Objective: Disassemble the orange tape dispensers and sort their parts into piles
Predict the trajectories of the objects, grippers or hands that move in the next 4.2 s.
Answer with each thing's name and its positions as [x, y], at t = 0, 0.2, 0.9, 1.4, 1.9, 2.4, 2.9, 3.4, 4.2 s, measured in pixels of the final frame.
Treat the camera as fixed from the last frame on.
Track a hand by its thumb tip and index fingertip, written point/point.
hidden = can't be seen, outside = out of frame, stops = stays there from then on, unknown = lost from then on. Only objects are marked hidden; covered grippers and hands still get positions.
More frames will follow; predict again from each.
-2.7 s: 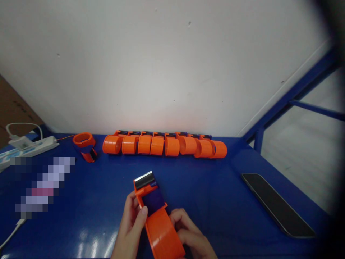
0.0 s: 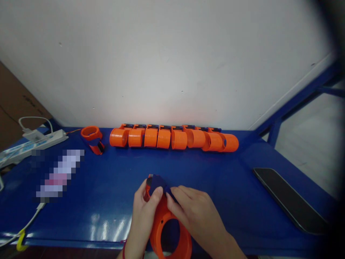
orange tape dispenser: [166, 219] [165, 218] [163, 202] [163, 201] [160, 203] [160, 205] [160, 203] [154, 204] [153, 210]
blue plastic guard flap: [171, 195] [170, 192] [168, 177] [171, 179] [167, 179] [166, 181] [165, 179] [167, 182] [184, 186]
small blue end cap: [158, 183] [157, 180] [154, 169] [156, 168] [155, 169] [156, 170] [152, 169] [146, 173] [155, 172]
left hand: [162, 185]/[162, 186] [162, 182]/[162, 184] [156, 172]/[158, 167] [158, 172]/[159, 171] [158, 172]/[158, 174] [157, 172]/[158, 177] [154, 172]/[155, 171] [155, 178]/[153, 175] [149, 181]/[145, 180]
right hand: [169, 192]/[171, 203] [169, 190]/[170, 201] [166, 178]/[165, 178] [169, 178]/[170, 185] [166, 178]/[168, 188] [167, 179]/[169, 190] [168, 177]/[167, 183] [169, 171]/[174, 183] [187, 167]/[191, 172]

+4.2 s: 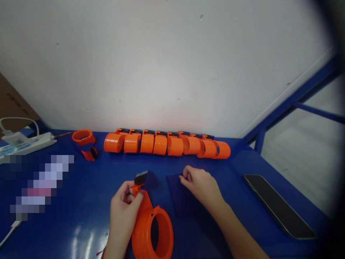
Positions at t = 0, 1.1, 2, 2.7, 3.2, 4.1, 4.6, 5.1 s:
orange tape dispenser: [149, 222] [147, 221] [156, 235] [154, 234] [153, 237] [135, 237] [142, 233] [147, 231]
blue plastic guard flap: [181, 194] [194, 186] stops
small blue end cap: [151, 180] [160, 186] [165, 196] [165, 202] [164, 203] [181, 194] [165, 190] [171, 185]
black roller: [140, 180] [150, 182] [154, 195] [154, 199] [153, 198] [144, 190] [143, 186] [145, 186]
serrated metal blade: [142, 173] [152, 176] [154, 188] [154, 192] [153, 191] [135, 183] [139, 180] [141, 181]
left hand: [145, 190]/[141, 188] [150, 187]/[143, 184] [156, 199]/[151, 200] [156, 201]/[151, 204] [154, 200]/[148, 203] [140, 191]/[139, 196] [139, 187]/[137, 193] [143, 189]/[139, 195]
right hand: [183, 174]/[187, 179] [165, 201]/[163, 191] [162, 203]/[158, 199] [161, 209]/[161, 208] [161, 210]/[161, 206] [172, 198]/[173, 196] [166, 189]/[161, 193] [170, 190]/[169, 182]

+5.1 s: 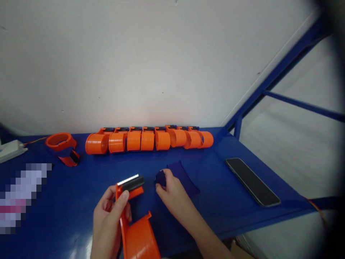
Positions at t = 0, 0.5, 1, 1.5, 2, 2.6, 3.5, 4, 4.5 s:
orange tape dispenser: [136, 229] [137, 228] [137, 230] [138, 230] [138, 232] [142, 229] [143, 230] [139, 215] [146, 199]
blue plastic guard flap: [183, 178] [180, 174] [178, 170] hidden hidden hidden [195, 162] stops
small blue end cap: [161, 178] [159, 165] [159, 166] [158, 165] [167, 163] [177, 161] [181, 161] stops
black roller: [133, 184] [133, 184] [131, 184] [132, 183] [132, 184] [136, 181] [139, 184] [140, 166] [146, 161]
serrated metal blade: [128, 180] [128, 179] [127, 180] [127, 178] [127, 179] [133, 176] [137, 178] [138, 161] [144, 156]
left hand: [129, 187]/[127, 194] [129, 188]/[127, 192] [127, 187]/[127, 192] [128, 187]/[127, 190] [128, 187]/[127, 192] [133, 183]/[131, 185] [137, 188]/[135, 187] [141, 170]/[137, 169] [147, 165]/[142, 163]
right hand: [160, 184]/[158, 176] [162, 167]/[168, 164] [177, 186]/[178, 176] [167, 177]/[162, 168] [175, 167]/[168, 161] [182, 165]/[177, 158] [145, 184]/[146, 180] [146, 167]/[147, 165] [151, 161]/[152, 161]

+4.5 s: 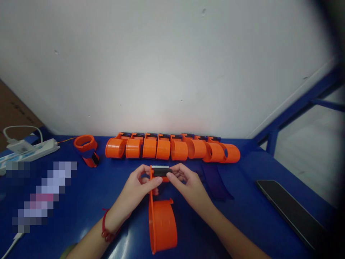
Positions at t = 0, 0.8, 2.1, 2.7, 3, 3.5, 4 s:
orange tape dispenser: [161, 216] [155, 210] [163, 221] [155, 225] [151, 224] [147, 221] [146, 222]
black roller: [162, 173] [186, 178] hidden [204, 181] stops
serrated metal blade: [160, 167] [152, 162] [162, 172] [165, 180] [164, 180] [168, 181] [201, 190]
left hand: [163, 177]/[157, 174] [154, 171]/[150, 171] [165, 182]/[158, 181] [166, 187]/[157, 189] [166, 183]/[157, 187] [159, 178]/[152, 183] [160, 177]/[151, 183]
right hand: [168, 174]/[168, 173] [191, 183]/[190, 178] [176, 178]/[175, 174] [170, 184]/[175, 187] [169, 184]/[175, 187] [174, 184]/[180, 189] [207, 193]/[213, 198]

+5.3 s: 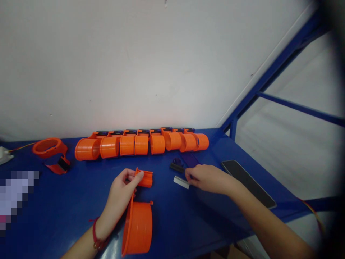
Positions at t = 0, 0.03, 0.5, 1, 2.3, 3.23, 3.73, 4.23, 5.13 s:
orange tape dispenser: [137, 217] [138, 217] [155, 208] [167, 191] [168, 186] [179, 191] [177, 188] stops
serrated metal blade: [181, 182] [181, 182] [180, 177] [180, 175] [187, 178] stops
orange tape dispenser: [202, 142] [202, 142] [202, 142] [202, 142] [202, 142] [205, 140] [204, 160] [126, 222] [121, 229]
blue plastic guard flap: hidden hidden hidden hidden hidden hidden [198, 140] [134, 195] [132, 196]
left hand: [144, 171]/[139, 179] [144, 171]/[139, 179] [154, 169]/[148, 175] [163, 159]/[157, 166] [168, 190]/[160, 179] [174, 191]/[179, 189] [134, 175]/[140, 175] [109, 168]/[128, 171] [128, 182]/[127, 184]
right hand: [192, 180]/[190, 183] [192, 180]/[190, 182] [189, 178]/[188, 177] [181, 175]/[173, 163] [206, 164]/[199, 155] [208, 136]/[206, 143] [210, 182]/[209, 180] outside/[137, 258] [135, 193]/[137, 203]

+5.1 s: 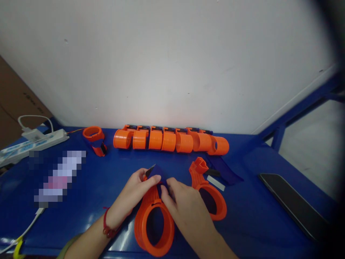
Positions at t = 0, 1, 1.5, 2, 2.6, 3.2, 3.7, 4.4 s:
orange tape dispenser: [152, 214] [156, 209] [157, 207] [157, 200] [158, 206] [156, 210] [162, 210] [163, 214]
blue plastic guard flap: [164, 187] [167, 190] [167, 188] [206, 191] [235, 180] [232, 173] [239, 177] [239, 177]
left hand: [160, 174]/[156, 176] [165, 177]/[161, 176] [163, 176]/[159, 174] [155, 166]/[163, 171] [157, 168]/[158, 171] [161, 171]/[157, 172] [159, 171]/[160, 172] [164, 173]/[156, 179]
right hand: [165, 186]/[167, 195] [169, 189]/[169, 201] [169, 189]/[169, 197] [215, 175]/[208, 182] [225, 165]/[232, 166] [228, 158]/[224, 158] [163, 182]/[167, 172] [165, 185]/[167, 179]

